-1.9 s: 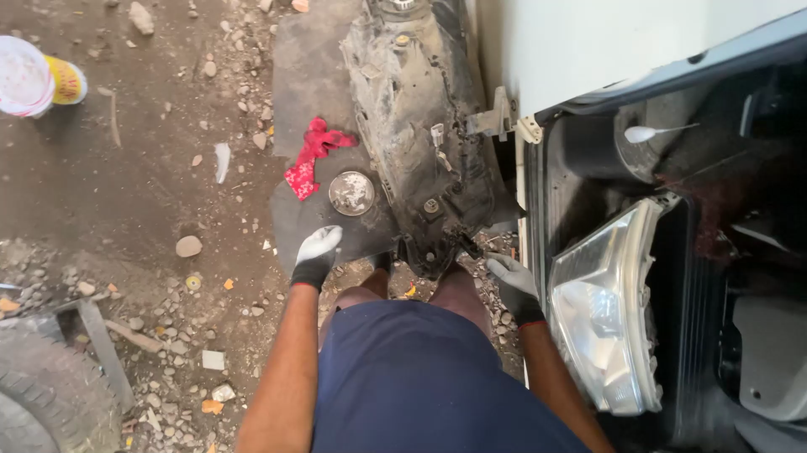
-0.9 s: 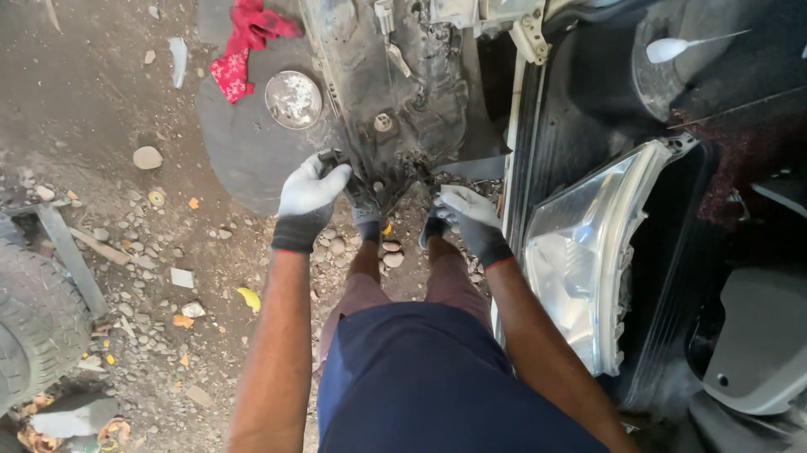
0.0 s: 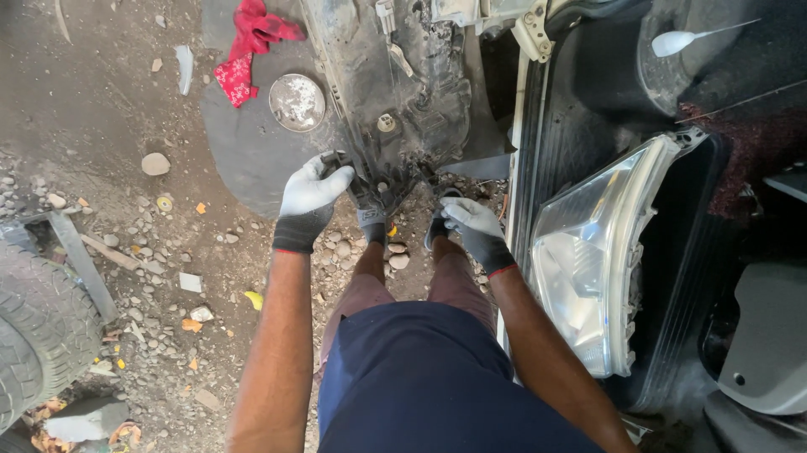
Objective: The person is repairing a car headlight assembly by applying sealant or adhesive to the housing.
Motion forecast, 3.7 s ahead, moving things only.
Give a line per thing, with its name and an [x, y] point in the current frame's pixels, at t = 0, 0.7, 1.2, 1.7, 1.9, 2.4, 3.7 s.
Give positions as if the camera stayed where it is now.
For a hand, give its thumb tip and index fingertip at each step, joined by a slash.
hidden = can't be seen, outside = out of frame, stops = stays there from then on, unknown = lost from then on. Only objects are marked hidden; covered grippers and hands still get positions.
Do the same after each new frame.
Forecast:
dusty headlight assembly: [386, 60] [385, 64] [373, 51] [428, 5] [450, 7] outside outside
left hand: [347, 170]/[345, 153] [346, 173]/[345, 154] [338, 175]/[339, 158] [313, 146]/[328, 141] [320, 137]/[339, 136] [372, 179]/[379, 214] [332, 153]/[338, 137]
right hand: [451, 207]/[443, 201] [446, 205]/[438, 199] [468, 115]/[465, 109] [493, 106]/[492, 120] [486, 102]/[479, 107] [502, 92]/[497, 93] [465, 105]/[469, 85]

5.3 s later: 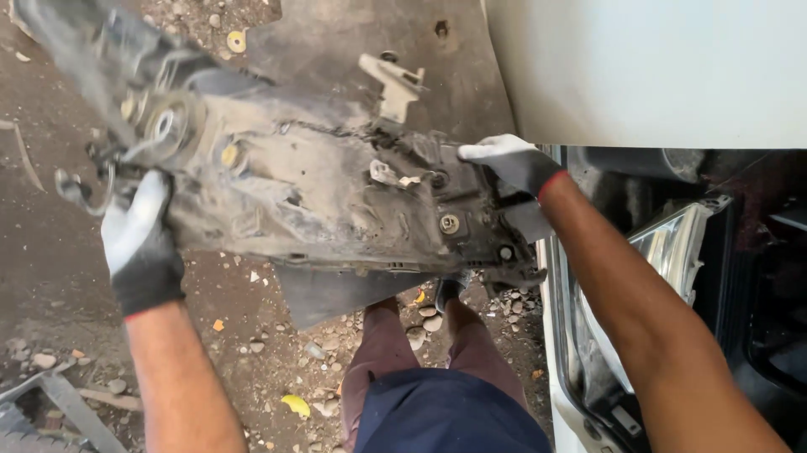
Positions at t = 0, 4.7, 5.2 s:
dusty headlight assembly: [277, 176] [445, 172] [470, 147]
right hand: [463, 153]/[471, 157] [511, 289]/[540, 247] [504, 279]/[531, 245]

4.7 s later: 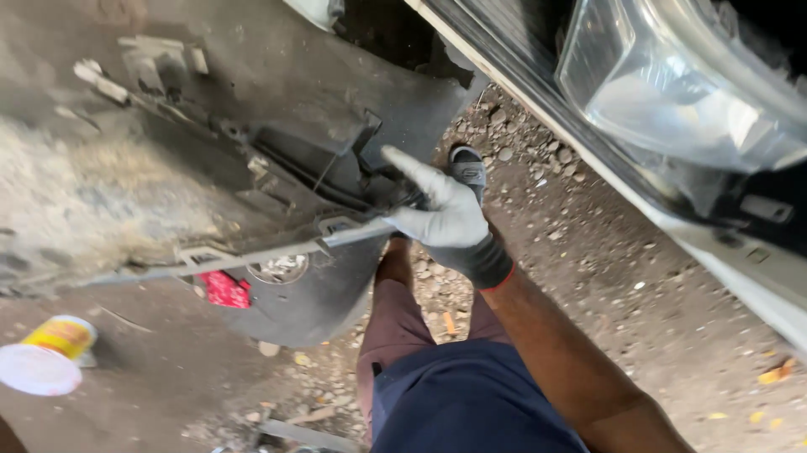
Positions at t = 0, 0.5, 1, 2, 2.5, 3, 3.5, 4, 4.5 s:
dusty headlight assembly: [145, 182] [143, 144] [122, 138] [162, 143] [88, 175] [52, 196] [25, 208] [25, 201] [24, 201]
red patterned rag: [224, 289] [224, 289] [224, 289] [179, 271] [162, 346] [525, 199] [384, 195] [431, 201] [407, 219]
right hand: [393, 215]/[396, 148] [404, 202]/[409, 146] [418, 190]/[427, 138] [172, 322]/[171, 304] [238, 321]/[233, 313] [487, 211]/[485, 198] [385, 188]/[387, 145] [438, 158]/[417, 137] [388, 181]/[403, 144]

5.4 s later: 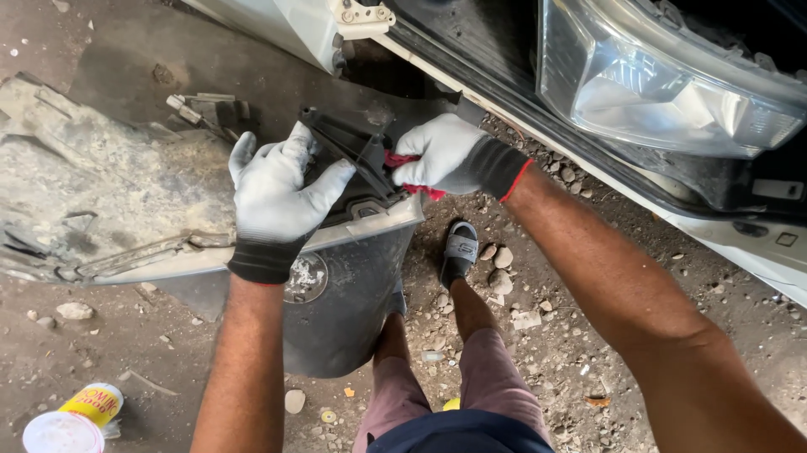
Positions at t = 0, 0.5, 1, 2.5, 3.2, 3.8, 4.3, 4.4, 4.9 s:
dusty headlight assembly: [158, 189] [226, 183] [245, 172] [220, 188] [206, 194] [161, 204] [159, 206] [147, 202] [158, 206]
red patterned rag: [410, 175] [445, 165] [461, 158] [478, 172] [458, 169] [427, 185] [422, 180] [430, 209] [389, 252]
left hand: [350, 170]/[311, 127] [396, 161]/[352, 106] [414, 153]/[373, 97] [396, 164]/[355, 109] [389, 162]/[345, 111] [348, 185]/[310, 140] [345, 185]/[306, 142] stops
right hand: [400, 178]/[405, 168] [446, 211]/[456, 172] [459, 190]/[479, 158] [479, 157]/[465, 147] [457, 167]/[444, 157] [450, 189]/[427, 173] [430, 189]/[421, 176] [430, 204]/[419, 202] [398, 247]/[389, 225]

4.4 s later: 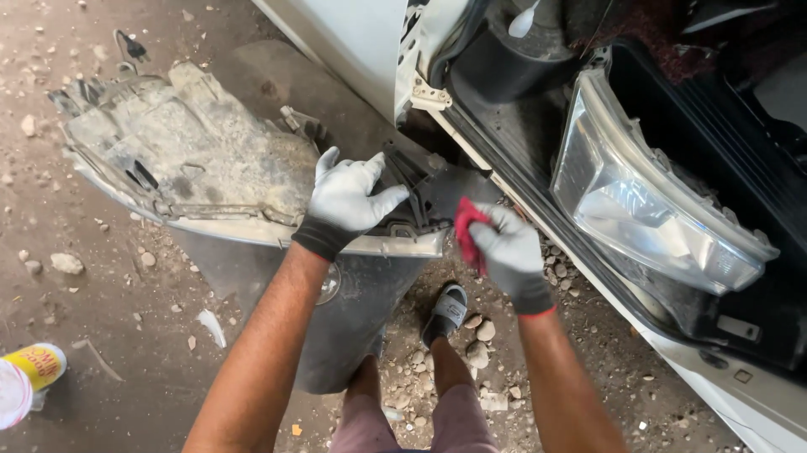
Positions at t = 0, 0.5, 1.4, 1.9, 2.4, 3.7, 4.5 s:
dusty headlight assembly: [237, 170] [242, 176] [250, 186] [239, 166] [223, 194] [217, 210] [217, 210]
red patterned rag: [469, 234] [418, 267] hidden hidden [523, 180] [394, 263] [361, 253]
left hand: [404, 198]/[380, 159] [403, 197]/[381, 161] [387, 168]/[381, 168] [382, 153]/[370, 150] [381, 173]/[370, 144] [386, 280]/[371, 224] [344, 239]/[354, 220]
right hand: [470, 230]/[461, 228] [426, 264]/[424, 244] outside unknown

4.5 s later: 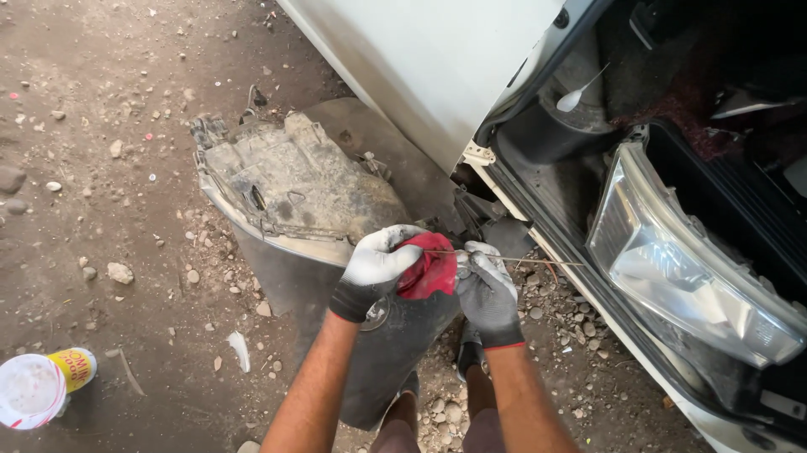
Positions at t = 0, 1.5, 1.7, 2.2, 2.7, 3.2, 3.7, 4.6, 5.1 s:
red patterned rag: [429, 266] [445, 301] [495, 294] [477, 278] [486, 297] [454, 287] [454, 284] [479, 289] [476, 296]
thin metal rod: [504, 258] hidden [582, 379] hidden hidden hidden hidden [584, 350] [584, 348]
left hand: [418, 250]/[427, 236] [441, 264]/[442, 248] [455, 282]/[447, 233] [456, 286]/[443, 230] [455, 281]/[443, 233] [449, 276]/[450, 265] [446, 271]/[442, 266] [468, 284]/[450, 254] [484, 275]/[450, 226]
right hand: [483, 258]/[474, 246] [472, 300]/[469, 302] [505, 298]/[504, 308] [496, 270]/[503, 273] [495, 280]/[506, 292] [463, 280]/[457, 275] [470, 287]/[467, 258] [491, 268]/[489, 261] [487, 264]/[491, 266]

